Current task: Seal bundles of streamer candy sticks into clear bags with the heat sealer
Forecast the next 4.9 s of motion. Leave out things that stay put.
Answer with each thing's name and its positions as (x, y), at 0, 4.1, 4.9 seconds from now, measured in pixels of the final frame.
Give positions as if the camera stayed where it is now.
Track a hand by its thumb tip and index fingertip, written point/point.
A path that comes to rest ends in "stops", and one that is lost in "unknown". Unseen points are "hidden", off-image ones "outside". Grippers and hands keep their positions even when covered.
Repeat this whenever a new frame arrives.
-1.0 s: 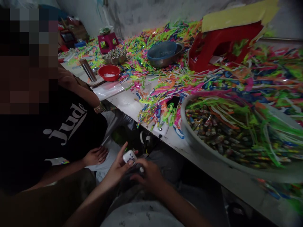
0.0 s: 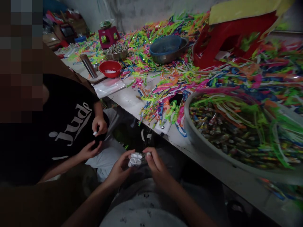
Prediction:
white earbud charging case: (136, 160) (139, 157) (147, 157)
white wireless earbud: (149, 154) (153, 156) (159, 161)
left hand: (137, 168)/(135, 151) (138, 161)/(135, 154) (147, 165)/(143, 154)
right hand: (147, 155)/(142, 154) (147, 158)/(148, 159) (153, 162)/(152, 162)

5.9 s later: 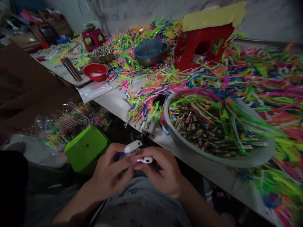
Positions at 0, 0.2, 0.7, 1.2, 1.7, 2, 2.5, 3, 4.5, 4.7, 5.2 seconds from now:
white earbud charging case: (132, 149) (133, 153) (132, 156) (130, 157) (130, 158) (132, 159) (130, 159) (129, 159) (128, 158) (126, 157) (121, 158)
white wireless earbud: (146, 160) (147, 164) (146, 168) (143, 170) (142, 171) (140, 172) (136, 173) (135, 172) (134, 166) (130, 165) (125, 163)
left hand: (129, 165)/(139, 158) (126, 168)/(143, 166) (125, 170)/(144, 169) (124, 171)/(142, 171) (124, 172)/(141, 174) (124, 172)/(139, 175) (124, 170)/(135, 175) (124, 172)/(133, 176) (126, 171)/(121, 158) (126, 172)/(119, 158) (121, 171)/(113, 157)
right hand: (135, 164)/(133, 160) (139, 165)/(134, 163) (140, 167)/(132, 164) (138, 168)/(131, 166) (141, 168)/(128, 165) (140, 167)/(129, 167) (137, 169)/(126, 169) (134, 169)/(126, 168) (125, 169)/(127, 164) (123, 170)/(123, 164) (110, 170)/(118, 161)

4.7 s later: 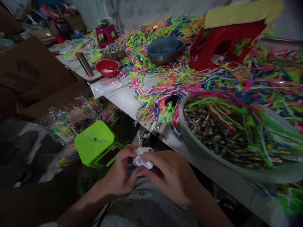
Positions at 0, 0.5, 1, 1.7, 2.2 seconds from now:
white earbud charging case: (142, 155) (135, 156) (133, 155) (131, 154) (132, 161)
white wireless earbud: (148, 164) (141, 161) (136, 160) stops
left hand: (140, 170)/(137, 155) (134, 169)/(130, 153) (133, 167)/(126, 153) (132, 164)/(125, 145) (138, 173)/(131, 146)
right hand: (140, 168)/(140, 162) (128, 167)/(133, 158) (134, 162)/(124, 154) (134, 163)/(129, 153) (133, 164)/(124, 150)

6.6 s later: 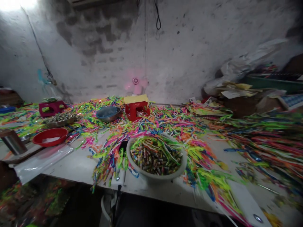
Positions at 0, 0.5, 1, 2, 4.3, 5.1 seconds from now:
green and white streamer bundle: hidden hidden hidden (147, 153) (137, 161) (140, 160)

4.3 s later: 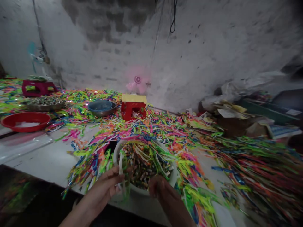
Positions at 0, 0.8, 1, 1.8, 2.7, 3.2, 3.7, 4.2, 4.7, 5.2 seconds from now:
green and white streamer bundle: (123, 173) (126, 172) (126, 172) (121, 176) (107, 161) hidden hidden hidden hidden hidden
pink and white streamer bundle: hidden hidden hidden hidden (132, 139) (133, 140) (130, 147) (123, 159) (126, 163) (119, 165)
left hand: (125, 177)/(126, 169) (130, 172)/(127, 166) (130, 171)/(128, 165) (129, 177)/(127, 173) (109, 148)/(110, 141) (125, 141)/(129, 138) (122, 149)/(125, 148) (115, 157)/(117, 158) (120, 166)/(121, 164) (125, 161)/(121, 156)
right hand: (160, 184)/(153, 184) (143, 190)/(141, 184) (143, 190)/(139, 184) (133, 194)/(128, 199) (145, 188)/(144, 181) (149, 179)/(145, 176) (151, 168)/(146, 166) (137, 158)/(133, 155) (130, 166)/(129, 171) (130, 174)/(124, 166)

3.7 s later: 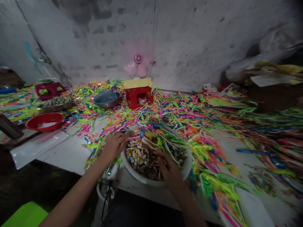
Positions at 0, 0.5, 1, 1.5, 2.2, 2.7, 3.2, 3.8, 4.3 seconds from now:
pink and white streamer bundle: (135, 137) (128, 151) (131, 155) (124, 157) (108, 164) (117, 165) (119, 166) (125, 166) (129, 170)
left hand: (127, 140)/(130, 139) (119, 150)/(122, 151) (123, 160)/(126, 157) (127, 155)/(126, 147) (108, 162)/(112, 149) (119, 165)/(122, 163) (122, 163)/(118, 165) (126, 163)/(124, 162) (130, 167)/(129, 163)
right hand: (158, 159)/(154, 155) (144, 147)/(139, 145) (135, 159)/(134, 163) (135, 166)/(130, 157) (141, 139)/(144, 137) (128, 172)/(128, 174) (145, 177)/(143, 178) (145, 178)/(140, 174) (141, 182)/(143, 179)

